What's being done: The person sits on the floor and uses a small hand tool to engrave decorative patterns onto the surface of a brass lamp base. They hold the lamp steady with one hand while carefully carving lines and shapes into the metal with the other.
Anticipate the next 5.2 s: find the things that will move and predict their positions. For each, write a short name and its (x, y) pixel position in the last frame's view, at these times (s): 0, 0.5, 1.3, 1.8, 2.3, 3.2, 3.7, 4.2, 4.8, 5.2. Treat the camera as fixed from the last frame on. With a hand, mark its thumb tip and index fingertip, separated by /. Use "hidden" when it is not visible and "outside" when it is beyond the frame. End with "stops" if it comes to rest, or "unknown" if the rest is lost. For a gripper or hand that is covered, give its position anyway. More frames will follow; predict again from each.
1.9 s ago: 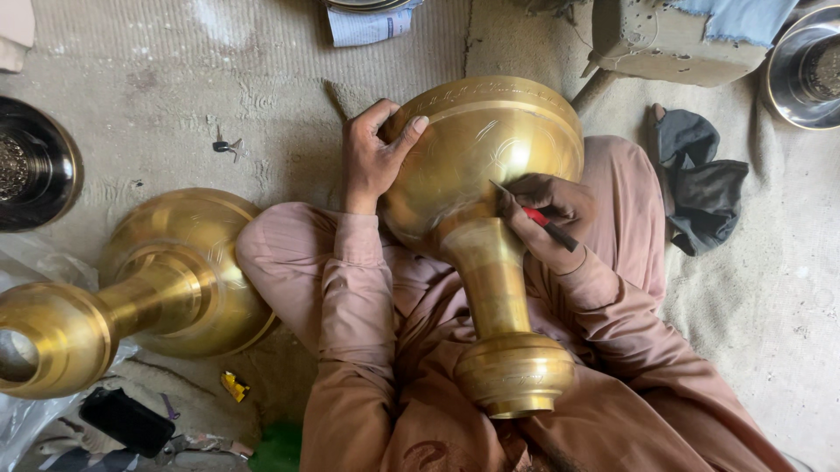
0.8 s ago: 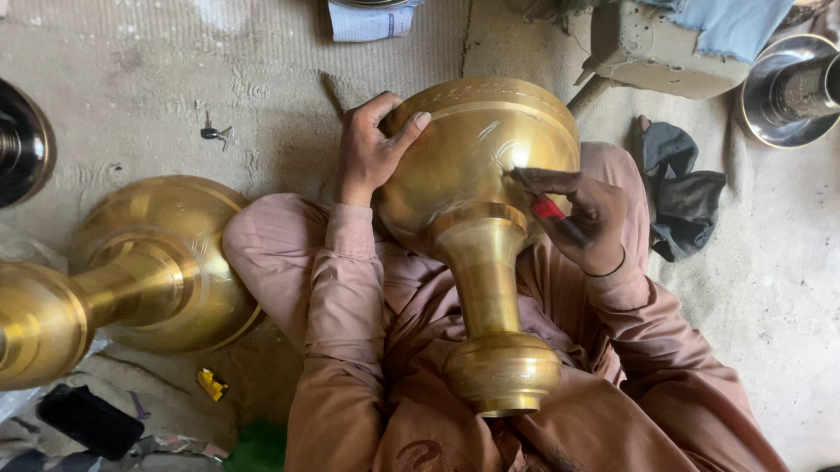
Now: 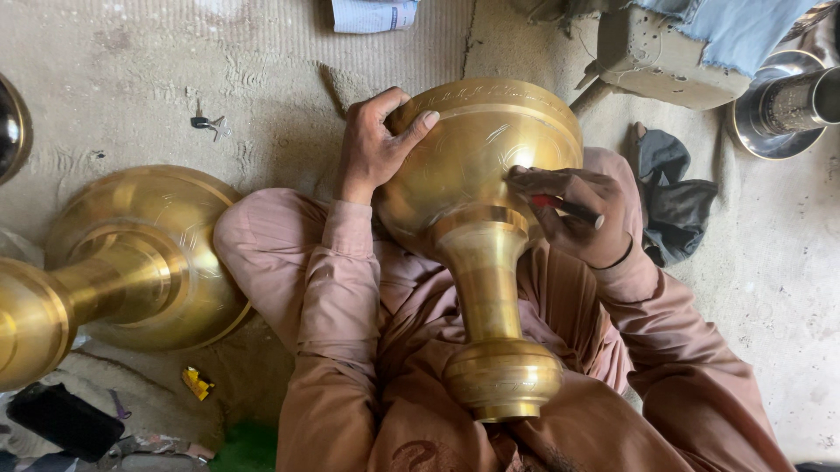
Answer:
brass lamp base: (479, 218) (485, 215) (484, 219) (481, 217) (485, 217) (486, 214) (487, 214) (488, 216) (503, 249) (563, 276)
red-handled engraving tool: (551, 202) (558, 200) (559, 223) (549, 206) (555, 214) (549, 219) (548, 221) (547, 226) (613, 429) outside
left hand: (435, 115)/(406, 128) (441, 113)/(412, 125) (440, 114)/(408, 128) (437, 115)/(406, 127) (441, 114)/(413, 127) (441, 114)/(414, 127) (443, 113)/(414, 127) (441, 115)/(415, 129) (449, 137)/(431, 136) (446, 144)/(428, 145)
right hand: (531, 196)/(530, 185) (538, 197)/(539, 184) (539, 209)/(538, 197) (538, 205)/(532, 189) (540, 206)/(539, 194) (529, 202)/(537, 209) (524, 204)/(540, 213) (519, 222)/(529, 219) outside/(584, 454) outside

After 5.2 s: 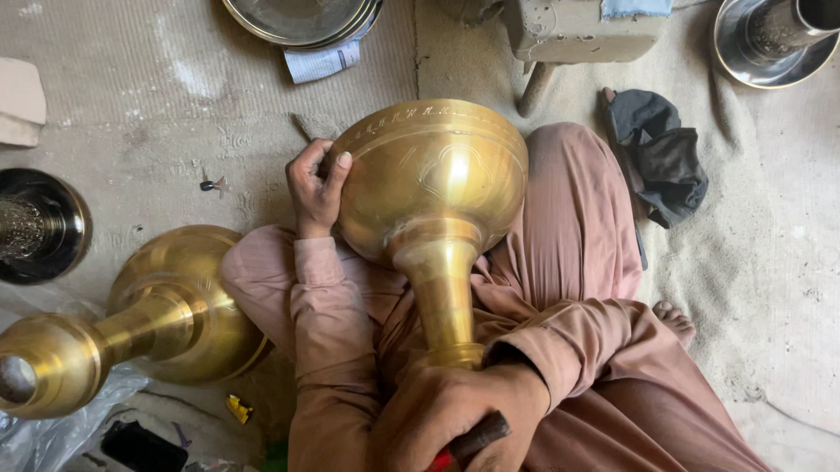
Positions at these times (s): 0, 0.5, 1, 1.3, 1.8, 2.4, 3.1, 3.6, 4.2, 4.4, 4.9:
brass lamp base: (434, 243) (432, 237) (438, 240) (436, 235) (420, 220) (418, 220) (415, 223) (416, 226) (413, 220) stops
red-handled engraving tool: (445, 458) (460, 366) (513, 335) (512, 245) (461, 216) (447, 222) (442, 229) (455, 211) (447, 201) (451, 197) (461, 200)
left hand: (345, 153)/(342, 158) (316, 161)/(319, 147) (346, 150)/(346, 154) (352, 140)/(349, 146) (344, 139)/(344, 144) (344, 138)/(345, 143) (342, 143)/(343, 148) (342, 144)/(340, 149) (338, 141)/(343, 150) (340, 138)/(342, 146) (347, 138)/(347, 147)
right hand: outside (454, 427)/(443, 391) (496, 338)/(486, 334) (486, 238)/(493, 238) (435, 203)/(447, 207) (422, 208)/(434, 214) (416, 227)/(439, 229) (431, 212)/(436, 204) (430, 200)/(426, 192) (433, 197)/(429, 187) (439, 197)/(439, 186)

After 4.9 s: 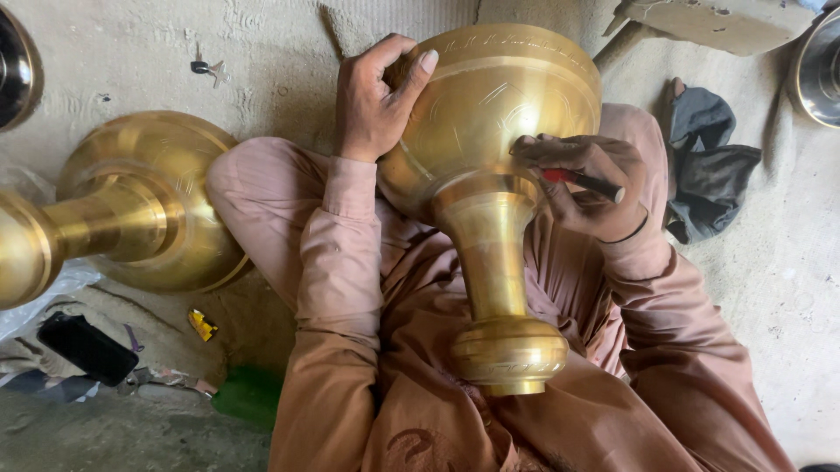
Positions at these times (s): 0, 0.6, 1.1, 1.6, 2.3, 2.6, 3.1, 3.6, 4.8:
brass lamp base: (486, 180) (484, 188) (482, 187) (485, 181) (487, 181) (485, 179) (484, 179) (485, 184) (501, 214)
red-handled engraving tool: (562, 176) (561, 193) (550, 179) (560, 184) (548, 194) (545, 192) (541, 196) (539, 203) (572, 302)
left hand: (432, 56)/(420, 68) (430, 59)/(419, 74) (427, 60)/(419, 72) (435, 56)/(422, 67) (435, 56)/(422, 66) (431, 57)/(420, 62) (433, 56)/(420, 68) (431, 58)/(417, 69) (409, 107)/(396, 101)
right hand: (533, 164)/(541, 152) (533, 173)/(534, 162) (525, 170)/(530, 160) (537, 170)/(537, 160) (523, 174)/(538, 183) (522, 169)/(537, 181) (514, 174)/(537, 189) (505, 188)/(526, 194) (539, 293)/(556, 294)

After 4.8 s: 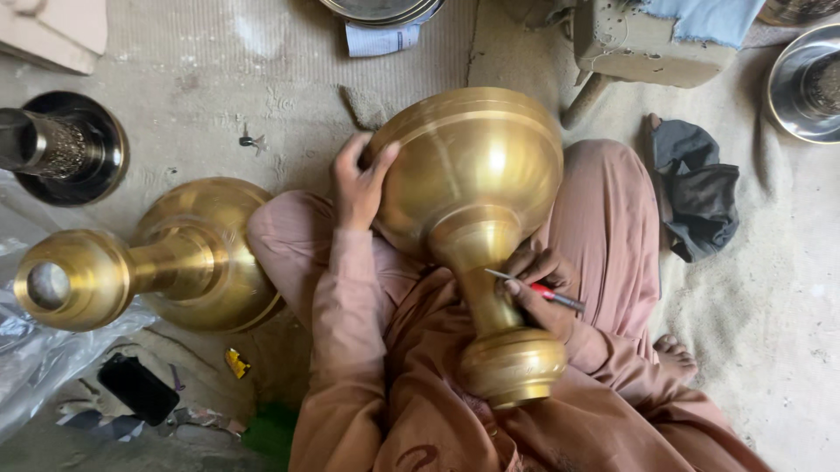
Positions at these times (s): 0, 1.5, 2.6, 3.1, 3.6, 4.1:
brass lamp base: (474, 223) (455, 214) (446, 208) stops
red-handled engraving tool: (537, 290) (498, 190) (471, 200) (466, 209) (503, 171) (493, 158)
left hand: (396, 147)/(389, 146) (403, 118)/(397, 102) stops
right hand: (508, 284)/(523, 284) (482, 179)/(492, 183) (449, 192)/(462, 194) (446, 207)/(452, 199) (486, 166)/(479, 159) (480, 155)/(475, 148)

